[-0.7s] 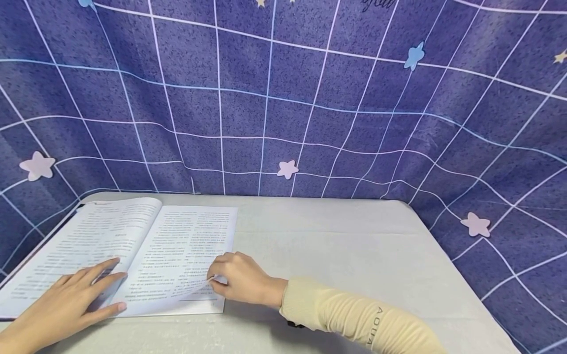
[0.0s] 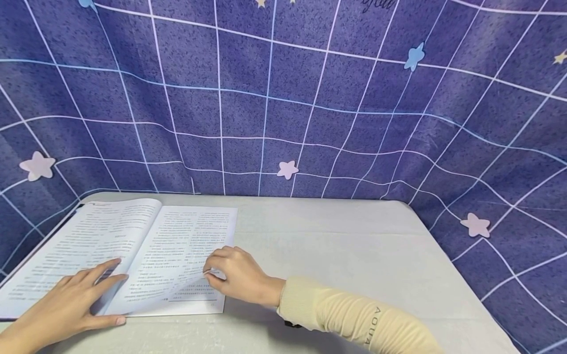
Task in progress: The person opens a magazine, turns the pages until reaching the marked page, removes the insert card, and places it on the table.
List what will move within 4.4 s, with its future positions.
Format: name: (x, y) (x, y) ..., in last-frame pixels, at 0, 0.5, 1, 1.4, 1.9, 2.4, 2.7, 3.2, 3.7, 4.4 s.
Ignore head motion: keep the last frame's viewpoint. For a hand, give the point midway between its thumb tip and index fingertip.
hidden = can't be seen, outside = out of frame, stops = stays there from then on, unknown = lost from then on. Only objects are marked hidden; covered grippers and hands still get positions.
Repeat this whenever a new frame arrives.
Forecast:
left hand: (118, 298) (119, 297) (119, 295) (119, 294) (117, 291) (117, 284) (113, 276) (112, 274) (118, 278) (120, 283)
right hand: (199, 275) (200, 275) (201, 270) (202, 264) (203, 264) (201, 280) (201, 288) (202, 297) (203, 302) (203, 306)

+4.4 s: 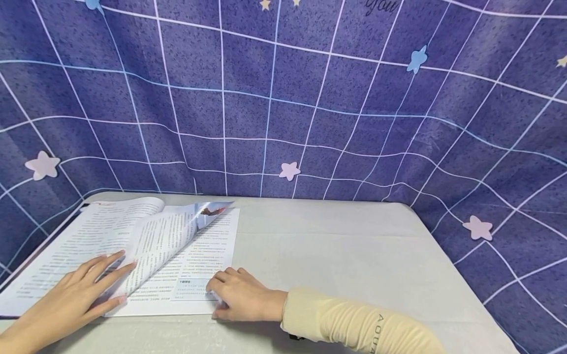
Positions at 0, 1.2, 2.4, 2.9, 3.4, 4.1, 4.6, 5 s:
left hand: (123, 283) (124, 280) (122, 282) (120, 283) (118, 283) (121, 286) (126, 293) (127, 295)
right hand: (205, 306) (207, 307) (207, 306) (207, 305) (208, 306) (208, 304) (209, 302) (208, 291)

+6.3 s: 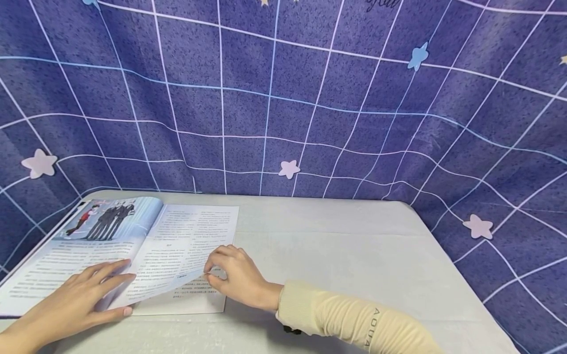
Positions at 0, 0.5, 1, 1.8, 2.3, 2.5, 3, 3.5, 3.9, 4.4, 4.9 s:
left hand: (125, 295) (125, 294) (125, 288) (119, 273) (111, 269) (113, 270) (120, 274) (121, 276) (122, 280) stops
right hand: (200, 274) (202, 266) (205, 259) (207, 265) (208, 266) (208, 265) (210, 260) (212, 252) (213, 243) (212, 233) (212, 230)

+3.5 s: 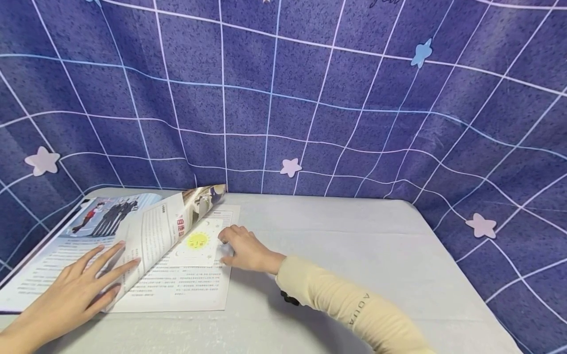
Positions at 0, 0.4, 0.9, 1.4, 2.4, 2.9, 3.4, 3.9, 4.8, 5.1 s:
right hand: (214, 249) (214, 240) (214, 231) (214, 228) (210, 231) (207, 230) stops

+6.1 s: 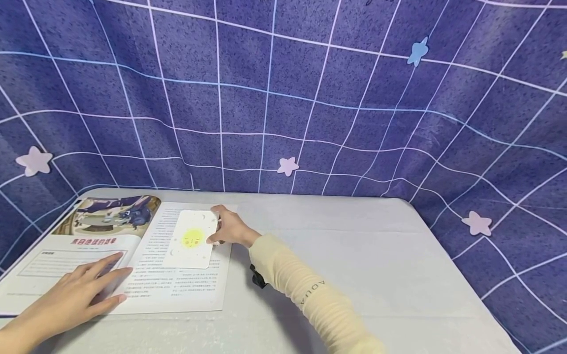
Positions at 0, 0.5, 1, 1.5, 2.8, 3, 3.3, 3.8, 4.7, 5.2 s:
white card with yellow sun: (191, 239) (192, 238) (193, 236) (197, 237) (219, 255) (223, 256) (231, 257) (246, 256) (262, 258) (262, 259)
right hand: (204, 224) (204, 223) (206, 220) (210, 222) (231, 238) (235, 239) (244, 240) (258, 240) (271, 243) (273, 242)

